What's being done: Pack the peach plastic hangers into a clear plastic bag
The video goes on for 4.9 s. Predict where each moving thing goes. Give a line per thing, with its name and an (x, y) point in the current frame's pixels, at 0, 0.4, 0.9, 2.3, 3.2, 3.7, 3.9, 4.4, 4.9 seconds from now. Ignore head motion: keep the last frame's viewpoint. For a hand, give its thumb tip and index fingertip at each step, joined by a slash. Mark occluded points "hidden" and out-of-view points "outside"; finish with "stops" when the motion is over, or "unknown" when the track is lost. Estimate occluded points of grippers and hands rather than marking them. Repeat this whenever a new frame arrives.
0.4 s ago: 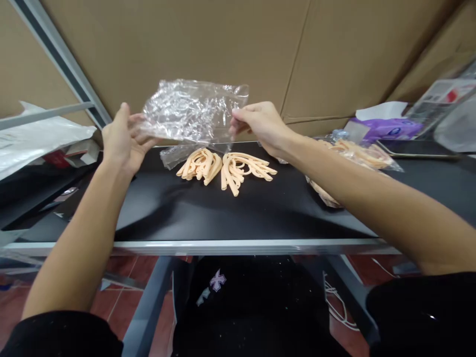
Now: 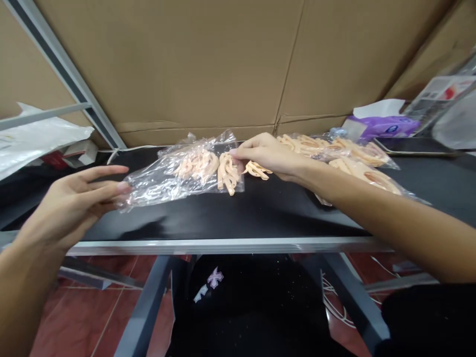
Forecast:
clear plastic bag: (182, 174) (187, 200) (196, 209) (199, 225) (202, 229) stops
peach folding hanger: (239, 167) (239, 167) (239, 167) (266, 199) hidden hidden (180, 200) (196, 206) (193, 205)
left hand: (130, 187)/(126, 172) (196, 204)/(197, 160) (208, 201)/(206, 175) (220, 197)/(220, 204) (240, 198)/(244, 205) (238, 198)/(244, 205) (241, 198)/(245, 207) (194, 198)/(194, 177) (196, 216)/(194, 188)
right hand: (228, 153)/(239, 168) (215, 174)/(229, 187) (227, 180)/(237, 162) (295, 208)/(282, 201) (238, 209)/(247, 219) (240, 214)/(249, 219) (241, 209)/(247, 212) (231, 215)/(237, 226) (227, 238)/(219, 232)

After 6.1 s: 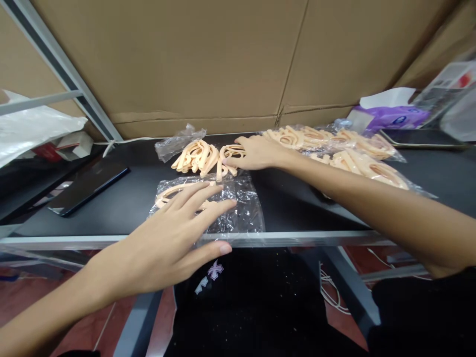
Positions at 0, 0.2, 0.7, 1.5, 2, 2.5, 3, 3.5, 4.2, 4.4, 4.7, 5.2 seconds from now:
clear plastic bag: (212, 206) (212, 206) (212, 206) (212, 206) (200, 218) (195, 216) (198, 217) (201, 217) (199, 222) (198, 221) (199, 223) (212, 221)
peach folding hanger: (237, 156) (236, 156) (239, 155) (256, 148) (284, 198) (200, 220) (206, 218) (211, 219) (209, 229) (207, 227) (190, 234) (194, 237)
left hand: (227, 245)/(236, 205) (236, 257)/(243, 213) (232, 262)/(240, 214) (214, 225)/(229, 198) (230, 201)/(233, 210) (229, 195)/(228, 205) (227, 193)/(231, 201) (229, 193)/(232, 201) (233, 202)/(237, 211) (230, 199)/(236, 208) (233, 200)/(237, 210) (240, 198)/(243, 206)
right hand: (221, 161)/(236, 146) (223, 168)/(233, 145) (235, 170)/(245, 140) (254, 152)/(259, 140) (305, 201)/(306, 180) (233, 227)/(229, 212) (234, 195)/(233, 204) (235, 190)/(236, 197) (237, 207)/(236, 214) (234, 209)/(235, 213) (223, 207)/(233, 215) unknown

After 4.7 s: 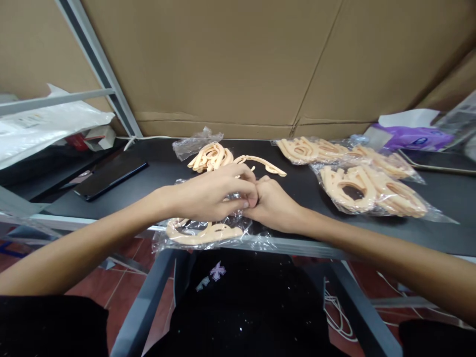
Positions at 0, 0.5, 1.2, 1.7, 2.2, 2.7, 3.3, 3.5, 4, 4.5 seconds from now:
clear plastic bag: (212, 220) (225, 219) (231, 217) (232, 216) (229, 218) (226, 219) (224, 220) (223, 216) stops
peach folding hanger: hidden hidden (212, 197) (213, 195) (208, 198) (208, 199) (201, 199) (206, 197) (207, 194) (204, 192)
peach folding hanger: (204, 229) (208, 233) (215, 238) (209, 231) stops
peach folding hanger: (257, 163) (263, 163) (268, 164) (273, 163) (297, 188) (266, 187) (234, 196) (222, 195) (214, 198) (208, 200)
left hand: (248, 201)/(250, 211) (254, 200)/(256, 209) (209, 224)/(223, 203) (222, 210)/(227, 201) (205, 198)/(207, 188) (198, 190)/(202, 182) (199, 190)/(203, 179) (199, 189)/(203, 179) (201, 192)/(205, 178) (200, 194)/(204, 183)

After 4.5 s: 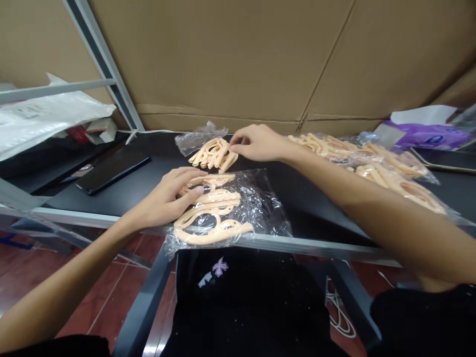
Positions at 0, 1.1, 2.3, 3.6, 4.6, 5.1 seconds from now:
clear plastic bag: (227, 210) (228, 209) (221, 208) (217, 209) (216, 213) (211, 212)
peach folding hanger: (227, 156) (274, 152) (252, 212) (220, 216) (208, 221) (207, 216)
right hand: (233, 150)/(229, 150) (281, 169)/(278, 158) (277, 230)/(273, 223) (255, 212)/(244, 215) (247, 226)/(238, 229) (243, 199)/(230, 194)

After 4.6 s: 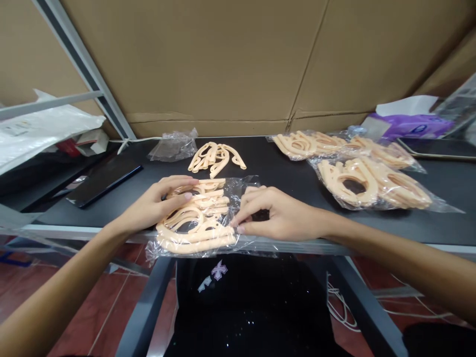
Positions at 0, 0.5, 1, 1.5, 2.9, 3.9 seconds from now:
clear plastic bag: (208, 218) (204, 217) (205, 216) (209, 221) (304, 223) (282, 211)
left hand: (197, 195)/(200, 188) (197, 196)/(201, 189) (197, 196)/(202, 187) (198, 197)/(202, 186) (347, 223)/(313, 198) (275, 248)/(264, 268)
right hand: (238, 229)/(230, 232) (234, 202)/(222, 198) (231, 201)/(218, 192) (232, 206)/(226, 206) (333, 196)/(329, 197) (355, 222)/(354, 232)

